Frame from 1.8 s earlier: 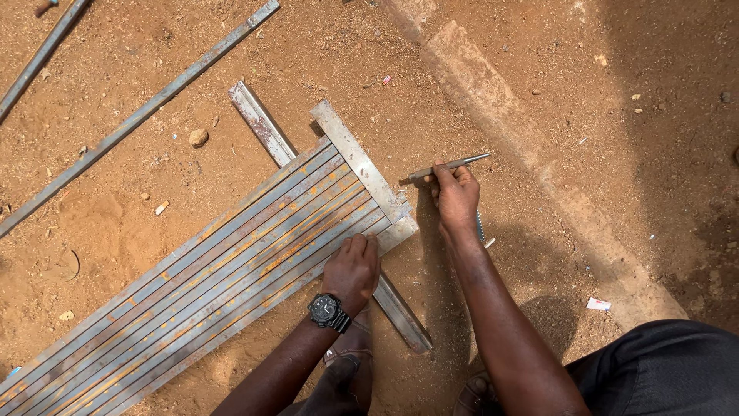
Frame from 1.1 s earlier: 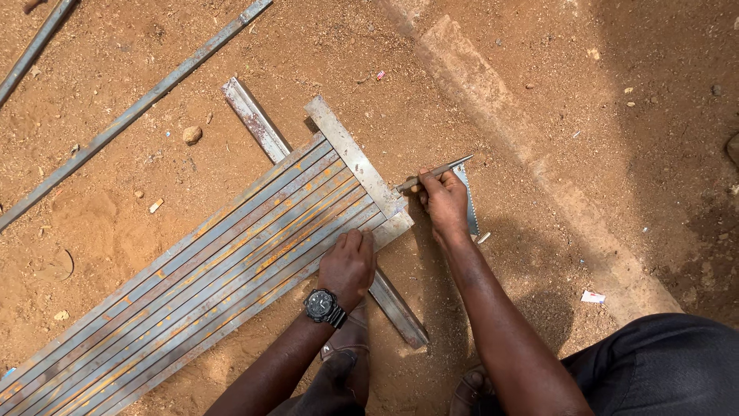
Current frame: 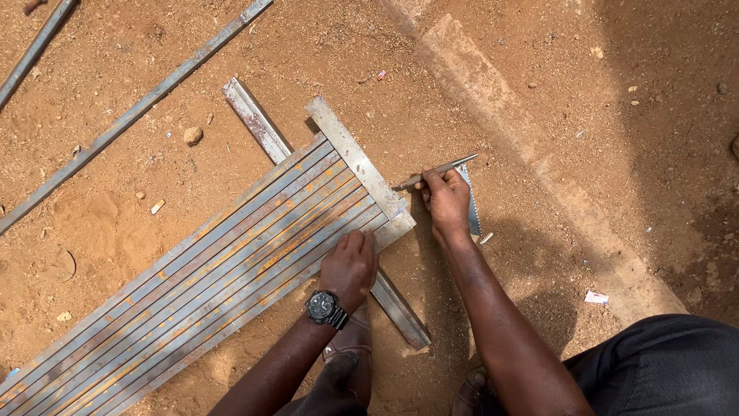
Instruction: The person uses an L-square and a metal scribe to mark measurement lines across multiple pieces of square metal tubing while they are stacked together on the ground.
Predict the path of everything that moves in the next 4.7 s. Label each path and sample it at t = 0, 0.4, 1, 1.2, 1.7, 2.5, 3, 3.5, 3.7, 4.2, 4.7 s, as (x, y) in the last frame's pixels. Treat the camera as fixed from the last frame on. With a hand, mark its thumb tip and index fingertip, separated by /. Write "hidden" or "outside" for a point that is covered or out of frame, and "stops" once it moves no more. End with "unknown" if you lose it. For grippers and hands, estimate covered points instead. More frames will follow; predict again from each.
pointed metal punch: (435, 171) (433, 173) (431, 173) (431, 172) (456, 179) (447, 181) (442, 181) (446, 180) (445, 180) (449, 185) (442, 181)

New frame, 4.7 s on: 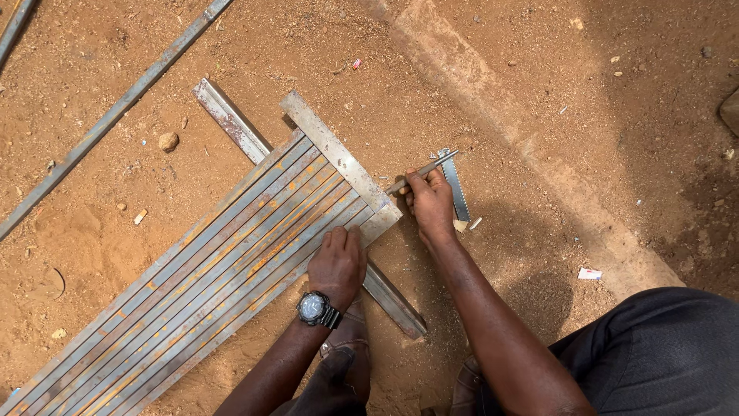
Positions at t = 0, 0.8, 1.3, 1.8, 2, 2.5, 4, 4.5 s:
steel L-square: (341, 158) (341, 159) (338, 158) (339, 158) (341, 156) (340, 156) (302, 207) (303, 204)
pointed metal punch: (421, 171) (425, 173) (424, 164) (395, 134) (401, 127) (388, 125) stops
short hacksaw blade piece: (455, 186) (455, 186) (455, 186) (455, 186) (453, 186) (450, 186) (318, 294) (324, 287)
left hand: (363, 248)/(354, 227) (365, 249)/(355, 226) (363, 250)/(355, 228) (361, 242)/(355, 226) (364, 247)/(357, 228) (361, 244)/(356, 230) (319, 294)/(315, 275) (323, 294)/(318, 274)
right hand: (415, 174)/(411, 178) (414, 174)/(410, 179) (415, 165)/(411, 170) (388, 138)/(394, 150) (403, 127)/(413, 139) (454, 183)/(462, 176) (353, 273)/(356, 261) (354, 268)/(357, 259)

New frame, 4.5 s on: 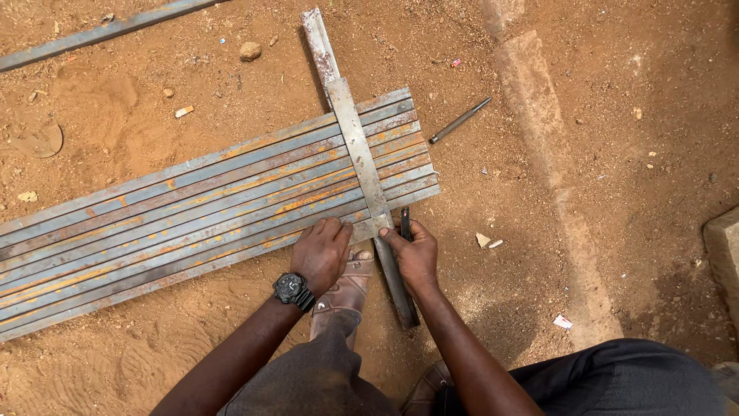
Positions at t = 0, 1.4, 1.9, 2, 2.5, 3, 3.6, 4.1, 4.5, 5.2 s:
left hand: (347, 245)/(349, 224) (349, 244)/(348, 220) (348, 241)/(349, 221) (347, 242)/(349, 222) (348, 240)/(349, 222) (347, 241)/(350, 220) (350, 200)/(347, 180) (356, 160)/(349, 112) (356, 159)/(349, 112) (367, 163)/(347, 109)

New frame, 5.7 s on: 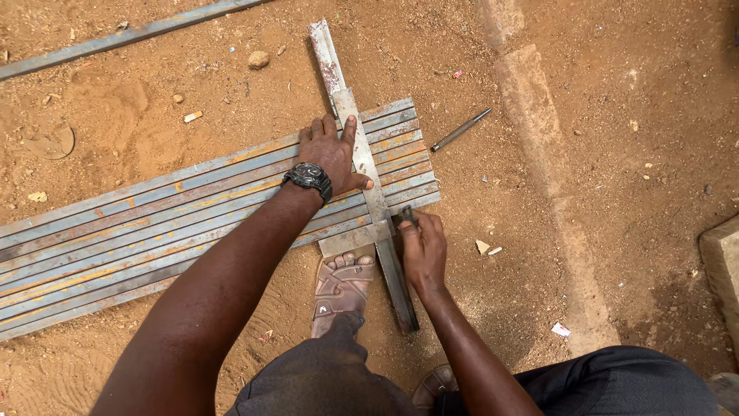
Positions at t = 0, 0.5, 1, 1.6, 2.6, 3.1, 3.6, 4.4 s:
short hacksaw blade piece: (408, 218) (377, 135) (375, 150) (390, 171) (395, 182) (385, 185) (401, 230) (400, 236)
right hand: (406, 221)/(407, 215) (376, 145)/(381, 122) (379, 159)/(371, 134) (394, 180)/(394, 152) (395, 180)/(394, 152) (384, 175)/(376, 151) (397, 217)/(390, 193) (397, 231)/(392, 204)

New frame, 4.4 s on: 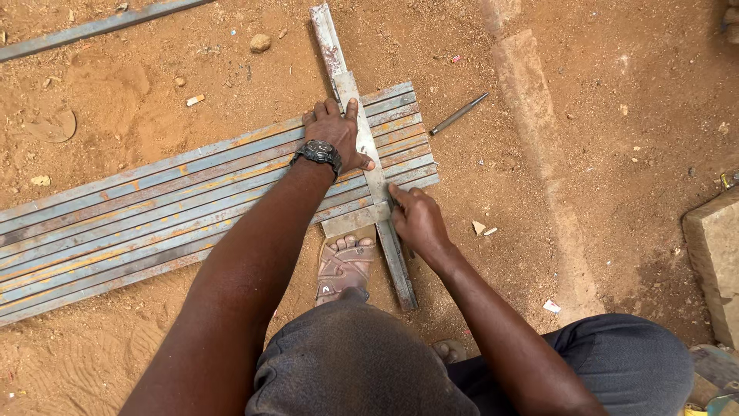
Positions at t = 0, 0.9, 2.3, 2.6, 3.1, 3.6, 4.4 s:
steel L-square: (365, 141) (363, 142) (362, 149) (371, 144) (369, 153) (352, 156) (180, 370)
short hacksaw blade piece: (400, 220) (388, 196) (409, 223) (651, 262) hidden hidden hidden
left hand: (372, 174)/(350, 102) (370, 171)/(348, 101) (372, 168)/(347, 102) (377, 165)/(359, 102) (372, 220)/(357, 195) (346, 237)/(338, 211) (191, 380)/(172, 372)
right hand: (396, 214)/(391, 188) (387, 182)/(380, 156) (406, 204)/(403, 178) (672, 257)/(698, 234) (700, 405)/(704, 401) (476, 236)/(474, 228) (332, 239)/(332, 226)

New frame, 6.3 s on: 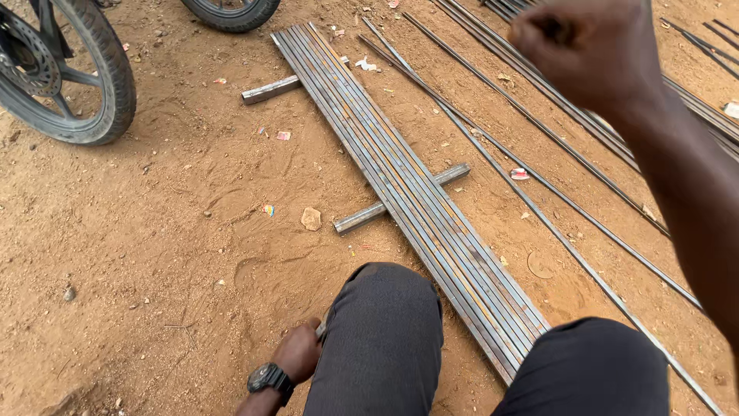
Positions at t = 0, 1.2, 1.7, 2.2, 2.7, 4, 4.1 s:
steel L-square: (321, 330) hidden (637, 365) (548, 331) (554, 338) stops
short hacksaw blade piece: hidden outside outside (538, 411) (521, 382) (520, 392) (522, 393)
left hand: (315, 340)/(318, 336) outside (612, 415)/(611, 392) (515, 360)/(525, 349) (514, 361)/(530, 355) (557, 337)/(567, 314) (562, 339)/(572, 317)
right hand: (505, 28)/(518, 29) outside (636, 381)/(615, 372) (536, 386)/(527, 386) (538, 380)/(527, 378) stops

